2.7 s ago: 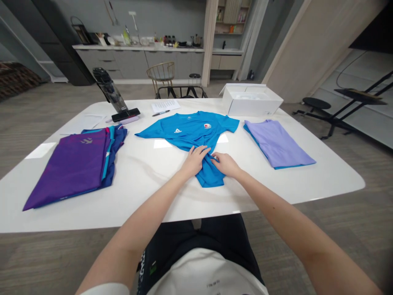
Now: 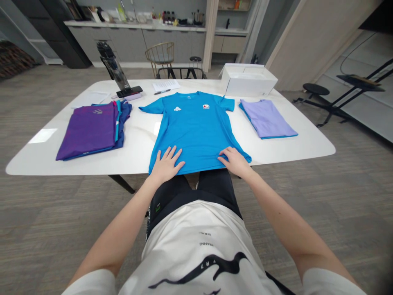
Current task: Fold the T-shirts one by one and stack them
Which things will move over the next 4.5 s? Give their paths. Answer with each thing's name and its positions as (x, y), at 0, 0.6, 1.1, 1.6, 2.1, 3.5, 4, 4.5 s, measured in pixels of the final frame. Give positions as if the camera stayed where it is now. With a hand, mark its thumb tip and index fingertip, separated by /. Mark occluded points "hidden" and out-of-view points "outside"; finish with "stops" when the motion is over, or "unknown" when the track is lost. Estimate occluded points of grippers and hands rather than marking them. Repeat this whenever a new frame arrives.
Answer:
left hand: (183, 163)/(182, 150) (187, 148)/(186, 140) (187, 144)/(186, 133) (180, 111)/(173, 107) (170, 105)/(164, 105) (184, 97)/(181, 95) (182, 92)/(178, 91) (185, 93)/(186, 92)
right hand: (221, 157)/(222, 155) (217, 145)/(218, 141) (220, 143)/(222, 134) (206, 105)/(210, 103) (207, 103)/(213, 101) (195, 96)/(199, 94) (195, 91)/(199, 90) (194, 91)/(198, 89)

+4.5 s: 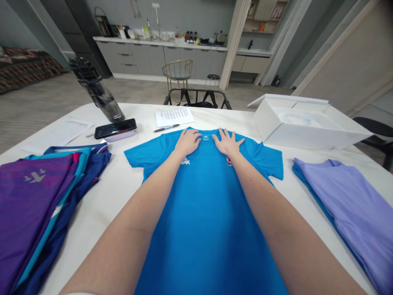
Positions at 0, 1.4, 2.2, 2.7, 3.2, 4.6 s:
bright blue T-shirt: (206, 203) (206, 217) (208, 231) (210, 224) hidden (207, 225)
left hand: (200, 137)/(201, 132) (161, 145)/(148, 140) (184, 201)/(183, 181) (133, 173)/(129, 166) unknown
right hand: (214, 134)/(220, 128) (258, 150)/(273, 151) (232, 199)/(233, 181) (245, 202)/(247, 185) (188, 178)/(190, 171) (190, 179)/(191, 171)

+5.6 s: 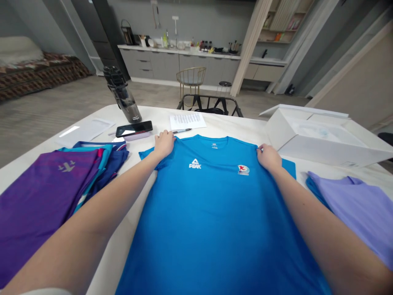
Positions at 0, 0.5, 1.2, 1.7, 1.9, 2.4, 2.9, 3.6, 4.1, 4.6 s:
bright blue T-shirt: (215, 209) (215, 211) (214, 213) (213, 215) (214, 218) (215, 227) (214, 222) (220, 236) (219, 259) (217, 244)
left hand: (175, 138)/(173, 138) (163, 140)/(164, 135) (156, 161)/(155, 157) (148, 165)/(147, 169) (147, 169)/(146, 171) (175, 186)/(178, 175) (175, 197)/(169, 178) (201, 238)/(201, 207) outside/(200, 273) (211, 235)/(208, 205)
right hand: (259, 149)/(259, 148) (255, 147)/(258, 144) (168, 149)/(164, 149) (150, 156)/(150, 151) (146, 157)/(146, 150) (177, 169)/(175, 157) (255, 221)/(259, 202) (257, 286)/(256, 244) outside (246, 247)/(246, 216)

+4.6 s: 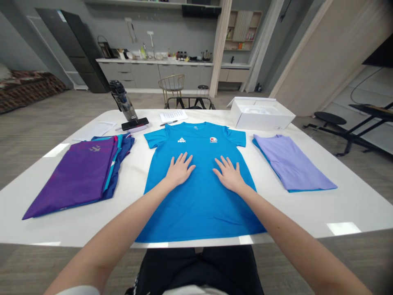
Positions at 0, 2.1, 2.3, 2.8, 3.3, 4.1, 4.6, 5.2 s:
bright blue T-shirt: (200, 174) (196, 169) (191, 172) (188, 169) (187, 171) (190, 178) (189, 178) (185, 177)
left hand: (195, 166)/(193, 156) (194, 119)/(195, 124) (191, 130)/(189, 134) (187, 122)/(187, 123) (185, 133)/(185, 129) (199, 158)/(198, 150) unknown
right hand: (214, 169)/(215, 159) (196, 115)/(193, 117) (207, 123)/(202, 121) (207, 119)/(206, 119) (200, 124)/(201, 122) (206, 161)/(205, 153) (212, 179)/(212, 171) (222, 187)/(222, 182)

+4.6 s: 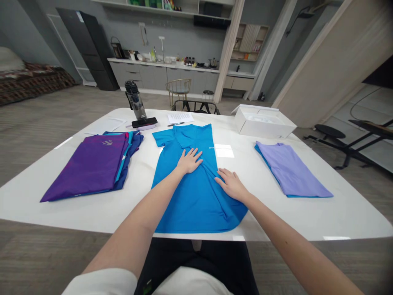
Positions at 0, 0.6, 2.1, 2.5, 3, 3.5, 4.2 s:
bright blue T-shirt: (193, 176) (190, 175) (190, 179) (191, 178) (190, 177) (189, 178) (188, 170)
right hand: (215, 178)/(215, 171) (225, 186)/(225, 182) (235, 227)/(227, 221) (228, 233)/(227, 230) (217, 198)/(218, 203) (197, 160)/(197, 161) (179, 128)/(178, 124)

